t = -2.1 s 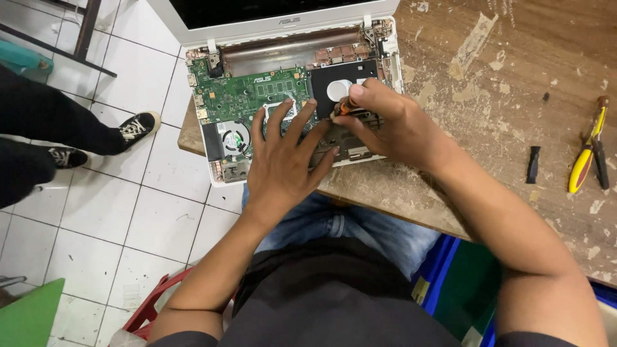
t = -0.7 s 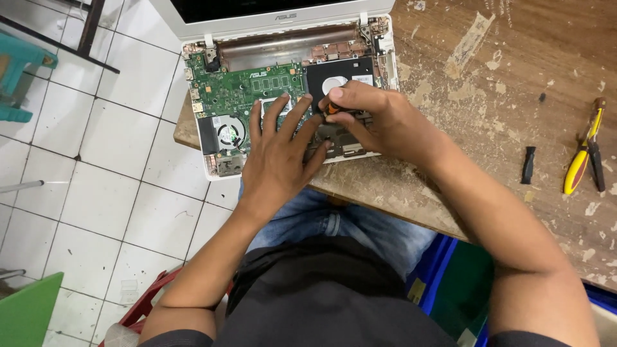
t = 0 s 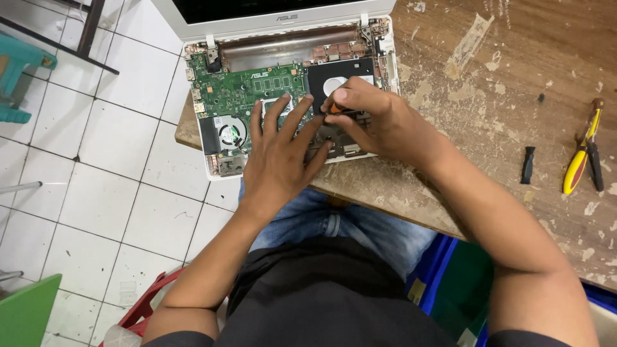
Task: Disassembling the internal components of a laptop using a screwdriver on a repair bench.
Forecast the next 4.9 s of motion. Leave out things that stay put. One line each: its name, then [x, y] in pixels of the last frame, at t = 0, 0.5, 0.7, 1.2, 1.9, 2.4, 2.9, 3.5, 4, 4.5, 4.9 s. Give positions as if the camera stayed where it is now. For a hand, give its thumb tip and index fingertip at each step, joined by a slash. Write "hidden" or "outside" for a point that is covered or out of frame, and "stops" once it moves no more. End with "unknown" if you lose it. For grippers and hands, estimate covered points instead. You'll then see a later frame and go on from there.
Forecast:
orange and black screwdriver: [335, 108] [332, 107] [333, 105] [332, 108] [338, 97] [341, 96] [335, 104] [340, 102] [349, 95] [343, 97] [340, 98]
left hand: [329, 143]/[322, 118] [329, 143]/[320, 118] [330, 143]/[319, 117] [329, 143]/[323, 118] [329, 142]/[323, 119] [330, 142]/[317, 110] [327, 139]/[308, 96] [328, 138]/[310, 99] stops
right hand: [332, 121]/[342, 97] [333, 122]/[337, 92] [331, 119]/[336, 95] [333, 122]/[338, 96] [329, 118]/[346, 88] [328, 116]/[350, 85] [339, 122]/[337, 98] [336, 117]/[352, 87] [333, 115]/[362, 82] [329, 117]/[351, 89] [330, 119]/[349, 92]

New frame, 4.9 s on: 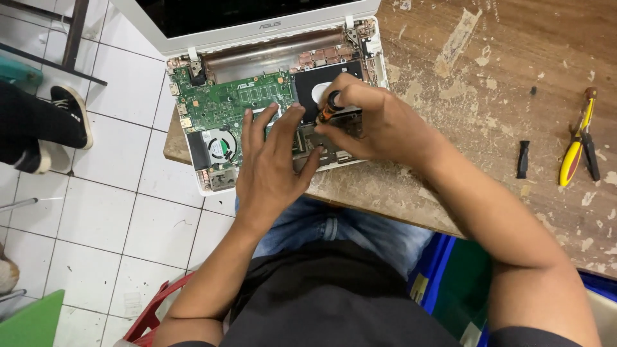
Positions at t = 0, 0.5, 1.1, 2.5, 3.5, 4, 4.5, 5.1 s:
orange and black screwdriver: [328, 109] [330, 103] [325, 110] [328, 111] [329, 111] [326, 111] [329, 110] [356, 79]
right hand: [319, 130]/[335, 103] [320, 120]/[339, 92] [317, 126]/[330, 104] [315, 126]/[334, 101] [312, 130]/[337, 101] [321, 131]/[331, 108] [320, 126]/[338, 102] [337, 97]/[391, 24]

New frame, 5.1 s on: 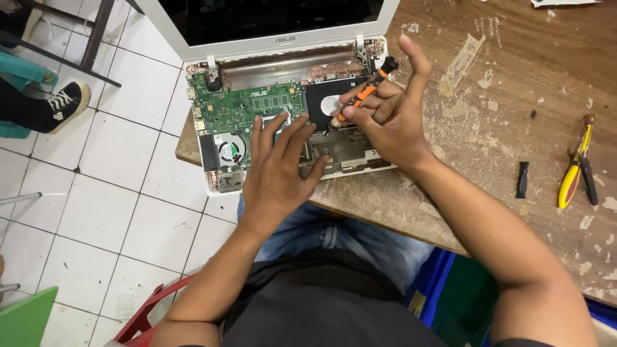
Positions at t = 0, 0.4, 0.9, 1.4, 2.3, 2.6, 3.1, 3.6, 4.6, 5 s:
left hand: [327, 156]/[312, 128] [341, 143]/[329, 110] [338, 142]/[329, 118] [335, 142]/[331, 120] [344, 150]/[333, 133] [333, 145]/[331, 136] [335, 144]/[327, 139] [337, 145]/[336, 134] [330, 146]/[325, 148] [324, 143]/[321, 147]
right hand: [345, 109]/[399, 44] [355, 103]/[407, 36] [359, 107]/[399, 43] [354, 104]/[383, 58] [349, 112]/[356, 68] [348, 113]/[355, 71] [348, 113]/[356, 71] [347, 114]/[355, 72] [352, 100]/[372, 77] [349, 104]/[372, 83]

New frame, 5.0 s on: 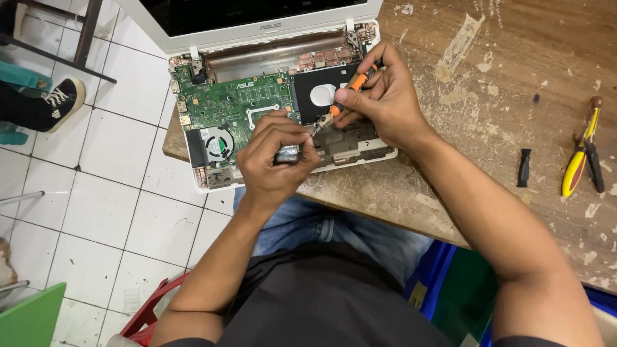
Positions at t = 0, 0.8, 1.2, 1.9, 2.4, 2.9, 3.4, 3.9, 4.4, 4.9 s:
orange and black screwdriver: [348, 94] [348, 94] [348, 93] [349, 92] [350, 93] [351, 88] [367, 58] [337, 2] [315, 26] [305, 40]
left hand: [311, 137]/[307, 141] [315, 139]/[308, 141] [312, 138]/[306, 138] [313, 137]/[307, 136] [312, 137]/[306, 134] [312, 134]/[306, 132] [332, 135]/[309, 94] [339, 132]/[308, 86] [337, 127]/[310, 83] [338, 126]/[309, 82]
right hand: [336, 94]/[360, 72] [337, 93]/[361, 72] [337, 94]/[361, 73] [339, 94]/[362, 73] [339, 94]/[364, 73] [341, 94]/[364, 69] [356, 60]/[395, 10] [313, 34]/outside [307, 52]/outside [306, 60]/[303, 14]

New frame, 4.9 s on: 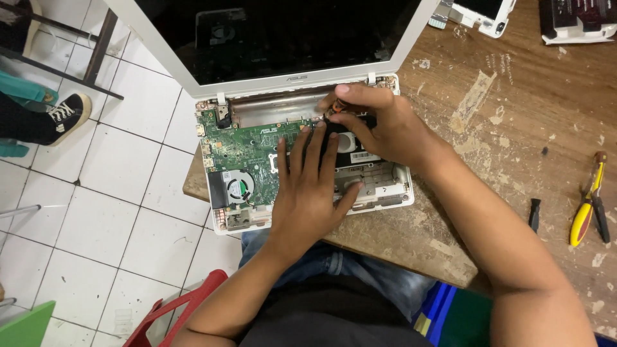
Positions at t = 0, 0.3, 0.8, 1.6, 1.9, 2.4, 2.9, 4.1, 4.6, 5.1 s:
right hand: [335, 118]/[343, 89] [335, 118]/[351, 85] [334, 125]/[342, 93] [330, 116]/[353, 89] [335, 115]/[346, 89] [325, 120]/[344, 101] [333, 120]/[349, 102] [337, 119]/[348, 97] [337, 118]/[355, 93] [343, 111]/[354, 87]

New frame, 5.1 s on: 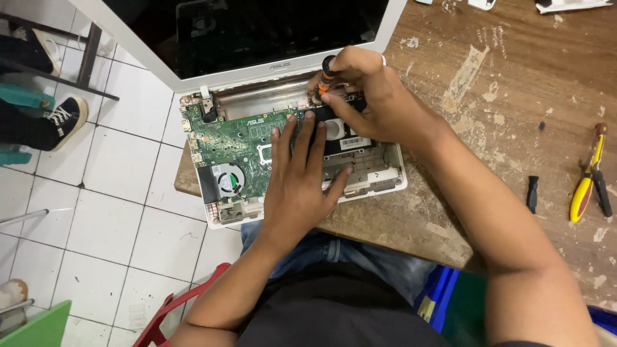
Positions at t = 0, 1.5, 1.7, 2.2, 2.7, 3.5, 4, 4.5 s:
right hand: [325, 97]/[332, 70] [315, 102]/[335, 76] [319, 100]/[339, 68] [305, 112]/[329, 94] [308, 102]/[327, 81] [314, 106]/[327, 80] [310, 104]/[332, 78] [306, 108]/[326, 82]

